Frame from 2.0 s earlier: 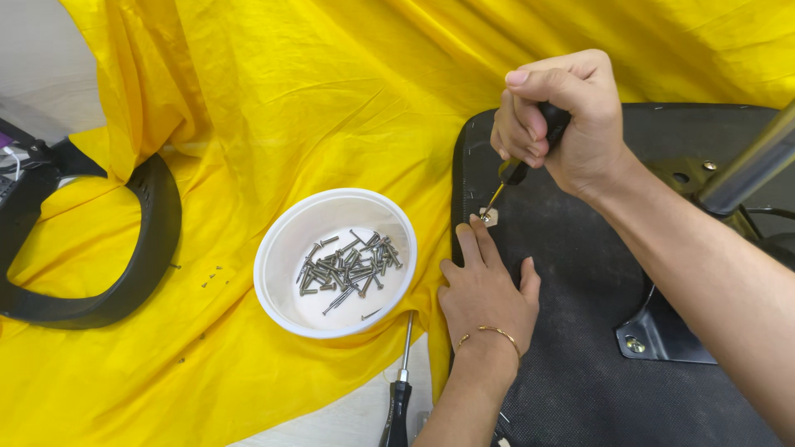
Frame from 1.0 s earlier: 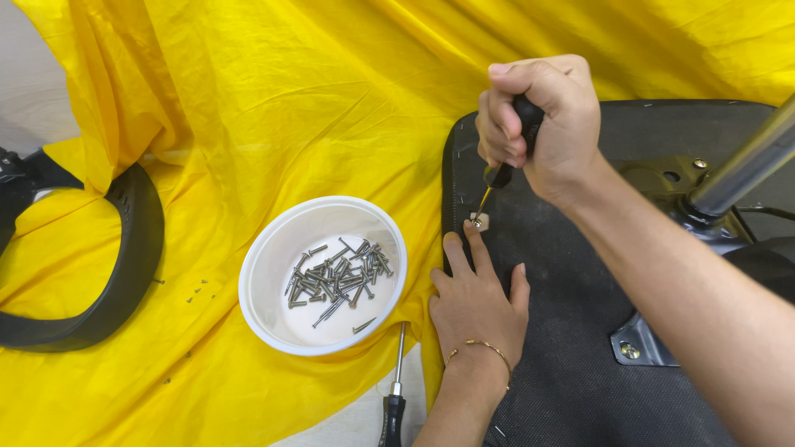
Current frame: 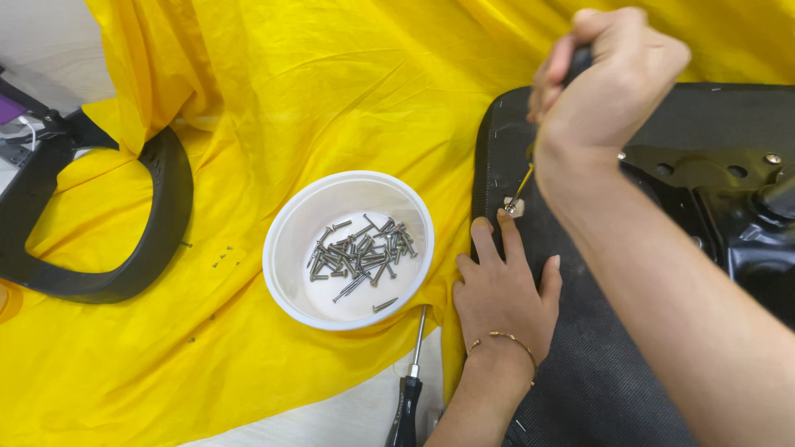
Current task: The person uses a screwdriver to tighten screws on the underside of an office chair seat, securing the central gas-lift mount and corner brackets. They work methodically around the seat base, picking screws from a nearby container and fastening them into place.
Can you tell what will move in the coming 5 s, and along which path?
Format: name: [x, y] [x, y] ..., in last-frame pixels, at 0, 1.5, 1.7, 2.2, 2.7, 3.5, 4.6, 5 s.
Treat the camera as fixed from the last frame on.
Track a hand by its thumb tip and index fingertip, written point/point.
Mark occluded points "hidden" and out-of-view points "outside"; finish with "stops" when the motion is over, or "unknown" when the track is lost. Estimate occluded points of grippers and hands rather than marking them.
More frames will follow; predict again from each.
black-handled screwdriver with yellow collar: [547, 130] [544, 185] [547, 186] [571, 155] [553, 143] [527, 152] [534, 145] [526, 140]
left hand: [553, 260]/[496, 211] [549, 261]/[494, 214] [545, 264]/[494, 210] [542, 261]/[490, 212] [540, 258]/[492, 205] [541, 252]/[502, 216] [539, 249]/[500, 222] [538, 253]/[502, 229]
right hand: [591, 16]/[569, 73] [519, 138]/[545, 216] [516, 142]/[550, 213] [621, 28]/[632, 136] [592, 20]/[606, 118] [523, 83]/[559, 137] [555, 32]/[577, 102] [570, 11]/[543, 78]

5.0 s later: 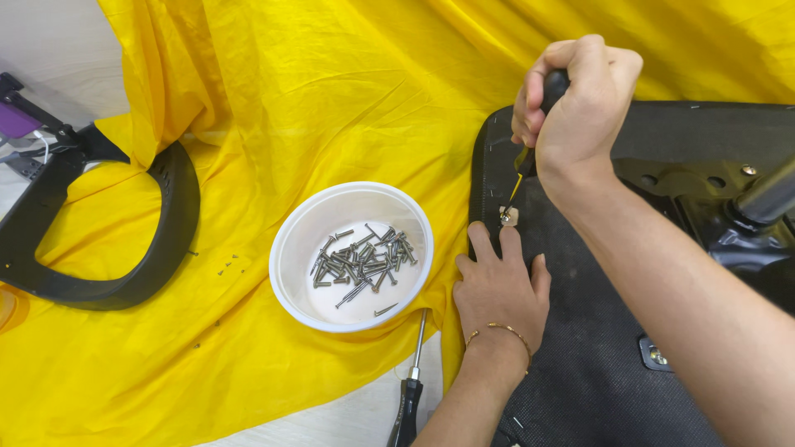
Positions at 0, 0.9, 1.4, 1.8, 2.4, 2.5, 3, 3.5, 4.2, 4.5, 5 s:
black-handled screwdriver with yellow collar: [529, 154] [579, 157] [585, 172] [570, 174] [569, 161] [568, 162] [555, 160] [550, 178] [523, 149] [511, 156] [515, 164]
left hand: [540, 262]/[506, 239] [545, 261]/[508, 241] [545, 261]/[510, 233] [544, 260]/[508, 229] [536, 246]/[513, 207] [538, 245]/[514, 207] [542, 228]/[510, 186] [562, 186]/[553, 171] [556, 155]/[538, 148] [550, 156]/[534, 155] [548, 162]/[531, 167]
right hand: [569, 40]/[545, 98] [584, 107]/[606, 113] [588, 192]/[591, 155] [569, 197]/[552, 153] [580, 184]/[566, 149] [568, 187]/[554, 146] [544, 182]/[547, 134] [546, 172]/[574, 157] [488, 167]/[461, 109] [448, 163]/[443, 173] [459, 133]/[453, 157]

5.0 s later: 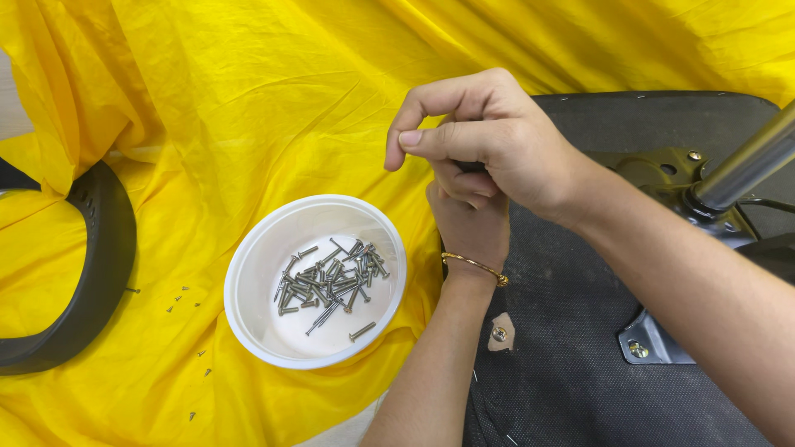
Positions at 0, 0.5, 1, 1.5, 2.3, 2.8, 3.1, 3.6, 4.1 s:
black-handled screwdriver with yellow collar: [470, 165] [473, 156] [490, 129] [495, 119] [488, 137] [501, 117] [499, 124] [495, 120] [541, 96]
left hand: [502, 160]/[486, 165] [513, 164]/[498, 171] [523, 149]/[502, 146] [534, 158]/[516, 162] [516, 167]/[507, 157] [523, 155]/[519, 142] [525, 158]/[509, 143] [520, 158]/[502, 157] [559, 148]/[543, 147]
right hand: [407, 136]/[403, 163] [451, 98]/[439, 130] [471, 50]/[453, 75] [479, 110]/[474, 149] [479, 101]/[467, 143] [492, 73]/[502, 115] [489, 85]/[499, 126] [499, 61]/[488, 96] [552, 47]/[550, 83]

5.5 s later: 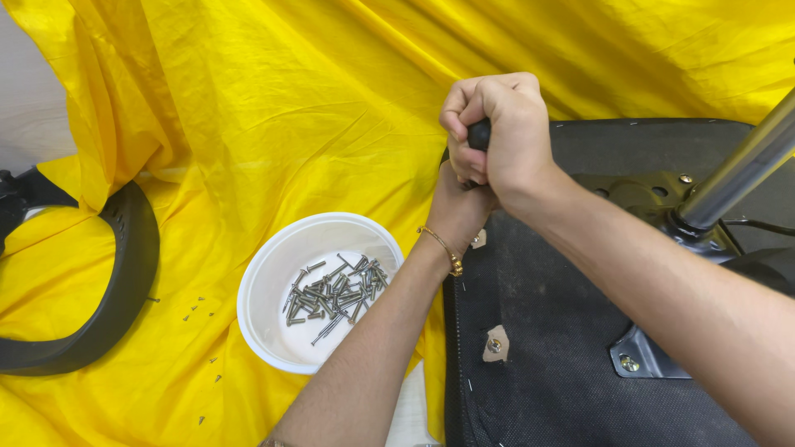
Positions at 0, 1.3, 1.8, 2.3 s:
black-handled screwdriver with yellow collar: [478, 151] [531, 296] stops
left hand: [501, 185]/[498, 181] [558, 352]/[525, 294] [557, 378]/[527, 318] outside
right hand: [474, 107]/[469, 134] [598, 375]/[574, 323] [621, 445]/[666, 362] outside

